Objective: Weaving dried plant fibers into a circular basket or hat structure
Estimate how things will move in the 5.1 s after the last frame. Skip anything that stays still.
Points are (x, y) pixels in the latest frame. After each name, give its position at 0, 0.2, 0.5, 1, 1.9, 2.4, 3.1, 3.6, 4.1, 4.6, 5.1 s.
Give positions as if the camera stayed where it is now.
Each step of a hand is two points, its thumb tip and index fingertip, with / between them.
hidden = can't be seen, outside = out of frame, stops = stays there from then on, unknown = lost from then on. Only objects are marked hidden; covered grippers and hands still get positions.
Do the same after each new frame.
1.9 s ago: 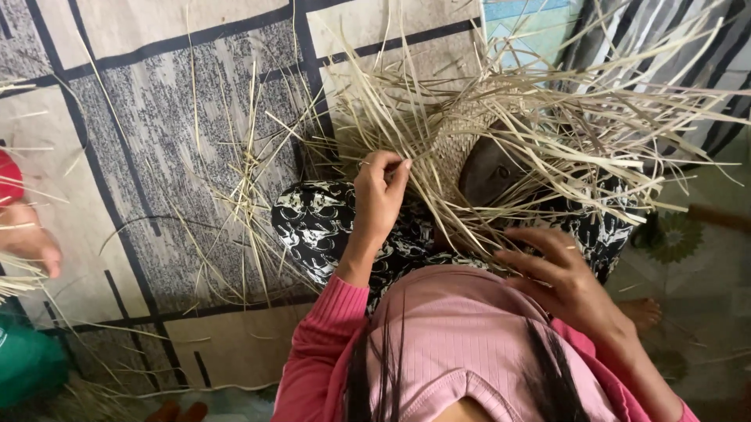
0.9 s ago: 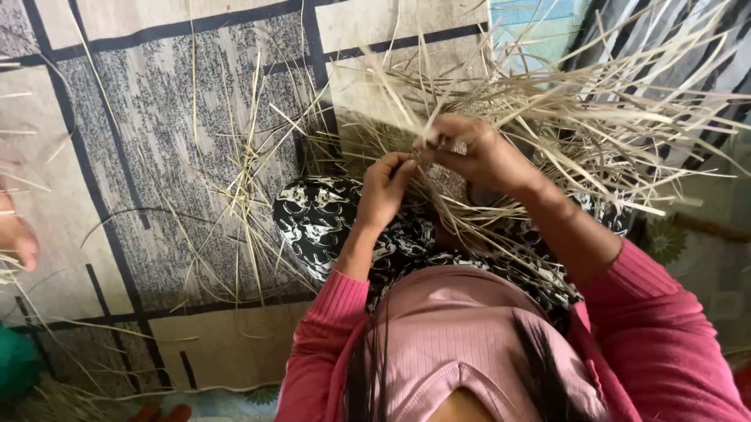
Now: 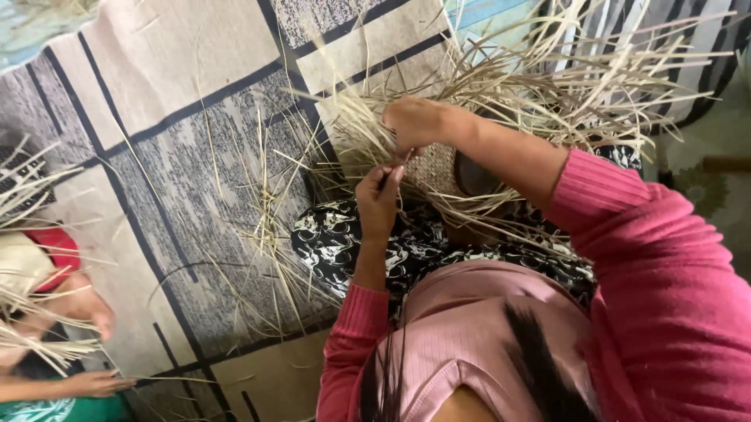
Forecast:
partly woven straw hat on a dark mold: (458, 155) (458, 152) (456, 150) (455, 145) (466, 133) (468, 136) (461, 136) (468, 136) (465, 130) (463, 144) (457, 149)
left hand: (399, 166)/(398, 177) (395, 164)/(404, 165) (393, 161)/(399, 164) (396, 163)/(396, 166) (392, 157)/(389, 160) (396, 168)/(399, 162) (409, 157)/(410, 171) (401, 166)/(404, 174) (400, 163)/(406, 166) (406, 160)/(412, 169) (407, 154)/(409, 161)
right hand: (402, 160)/(407, 152) (409, 168)/(414, 148) (406, 150)/(415, 159) (394, 147)/(398, 136) (395, 221)/(385, 211) (430, 202)/(435, 187) (491, 221)/(496, 185) (476, 192)/(467, 181) (406, 173)/(402, 164) (405, 140)/(401, 140) (406, 151)/(407, 138)

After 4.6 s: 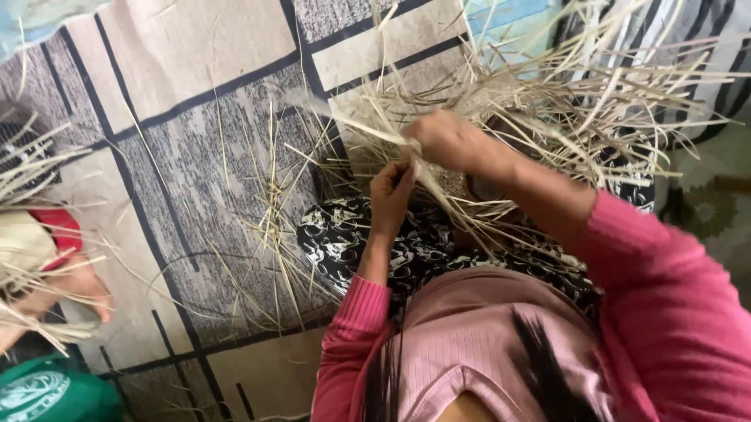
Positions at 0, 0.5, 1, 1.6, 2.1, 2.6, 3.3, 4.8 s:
left hand: (415, 164)/(420, 173) (416, 158)/(418, 165) (413, 160)/(419, 167) (424, 161)/(424, 169) (424, 159)/(425, 150) (422, 155)/(432, 164) (421, 150)/(424, 154) (428, 149)/(434, 142)
right hand: (415, 144)/(411, 144) (414, 155)/(416, 143) (422, 148)/(423, 149) (416, 131)/(424, 138) (415, 142)/(416, 143) (426, 142)/(434, 147) (424, 144)/(426, 144) (437, 158)/(436, 151)

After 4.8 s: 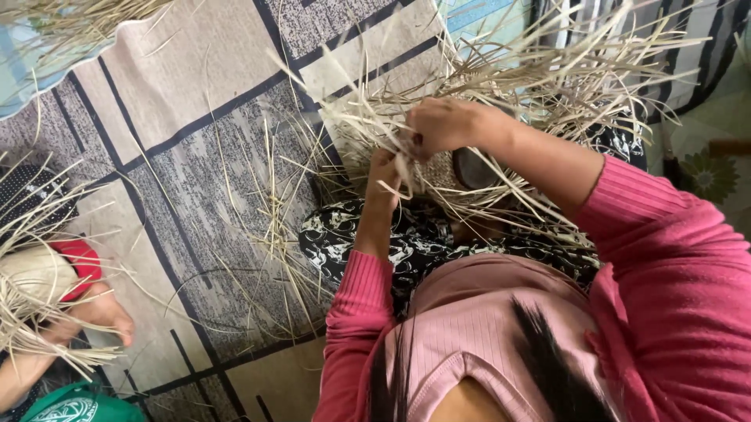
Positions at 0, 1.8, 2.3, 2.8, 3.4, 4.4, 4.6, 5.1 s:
left hand: (416, 144)/(422, 137) (416, 143)/(422, 145) (426, 141)/(419, 147) (423, 142)/(416, 141) (395, 140)/(395, 133) (397, 157)/(378, 139) (394, 157)/(374, 140) (395, 160)/(380, 146)
right hand: (425, 152)/(425, 146) (425, 146)/(423, 147) (468, 225)/(453, 224) (434, 140)/(429, 137) (370, 184)/(357, 180) (428, 229)/(422, 224) (396, 204)/(378, 186) (428, 199)/(433, 204)

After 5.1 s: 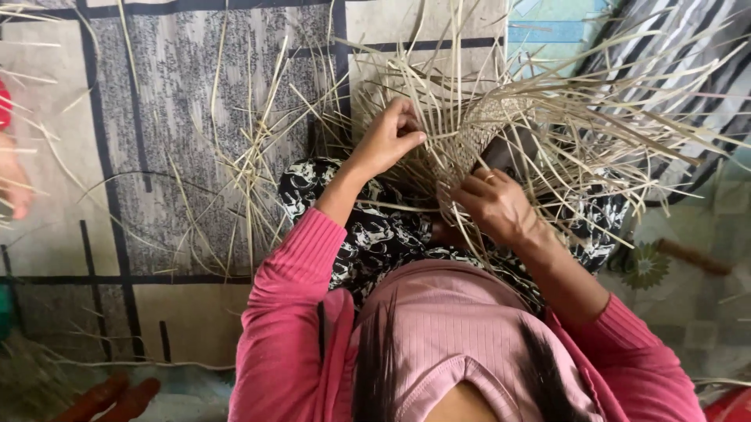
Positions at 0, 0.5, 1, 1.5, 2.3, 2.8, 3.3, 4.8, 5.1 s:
left hand: (427, 140)/(417, 119) (432, 148)/(425, 153) (432, 152)/(428, 153) (429, 147)/(427, 151) (440, 149)/(434, 152) (438, 142)/(434, 144) (432, 139)/(436, 137) (432, 135)/(436, 144) (445, 136)/(445, 145)
right hand: (453, 191)/(455, 198) (484, 198)/(487, 199) (517, 236)/(516, 231) (481, 128)/(475, 120) (445, 118)/(454, 120) (442, 135)/(441, 134) (434, 143)/(445, 131) (442, 137)/(452, 130) (440, 126)/(451, 125)

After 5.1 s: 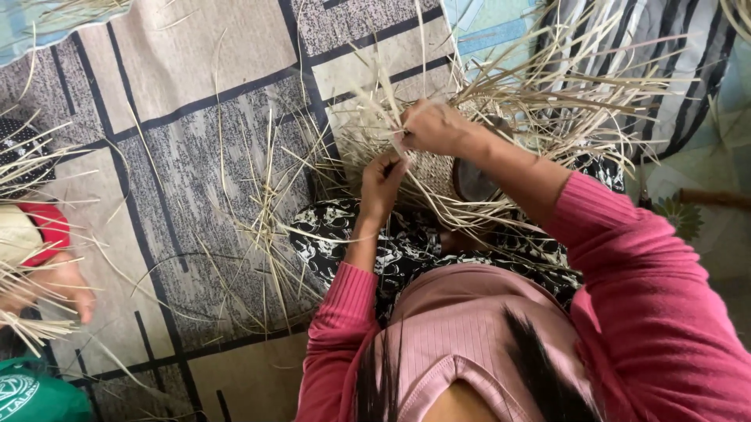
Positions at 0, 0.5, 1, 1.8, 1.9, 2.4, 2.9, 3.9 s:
left hand: (409, 156)/(411, 164) (406, 154)/(410, 163) (419, 154)/(408, 173) (413, 155)/(417, 159) (417, 155)/(418, 159) (415, 148)/(417, 162) (419, 153)/(418, 157) (417, 151)/(419, 148)
right hand: (408, 148)/(419, 145) (408, 162)/(414, 151) (407, 148)/(412, 141) (411, 136)/(418, 139) (409, 137)/(415, 134) (418, 153)/(429, 149) (418, 136)/(418, 130) (412, 115)/(402, 108)

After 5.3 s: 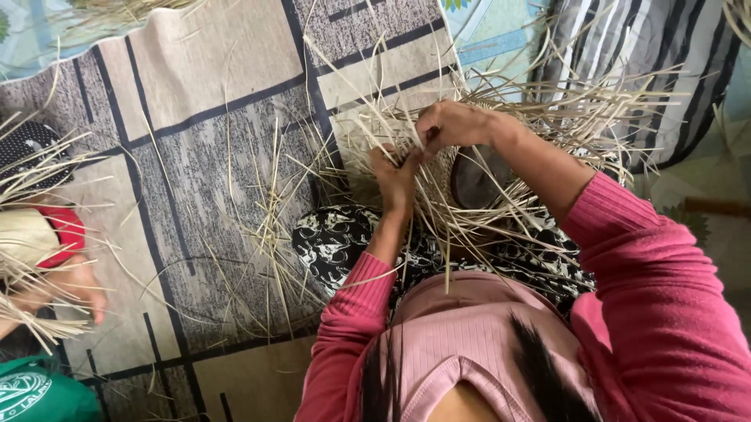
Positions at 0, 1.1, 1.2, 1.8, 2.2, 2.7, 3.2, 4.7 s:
partly woven straw hat on a dark mold: (462, 162) (466, 150) (465, 149) (452, 152) (444, 156) (440, 168) stops
left hand: (422, 150)/(379, 148) (417, 146)/(407, 139) (414, 148)/(403, 138) (263, 110)/(224, 114) (375, 150)/(368, 151) (344, 196)/(347, 196) (218, 283)/(220, 286) (381, 177)/(380, 177)
right hand: (427, 158)/(431, 150) (411, 185)/(396, 182) (418, 208)/(402, 203) (422, 229)/(398, 186) (464, 234)/(440, 231) (563, 291)/(535, 259) (630, 187)/(624, 168) (435, 252)/(422, 245)

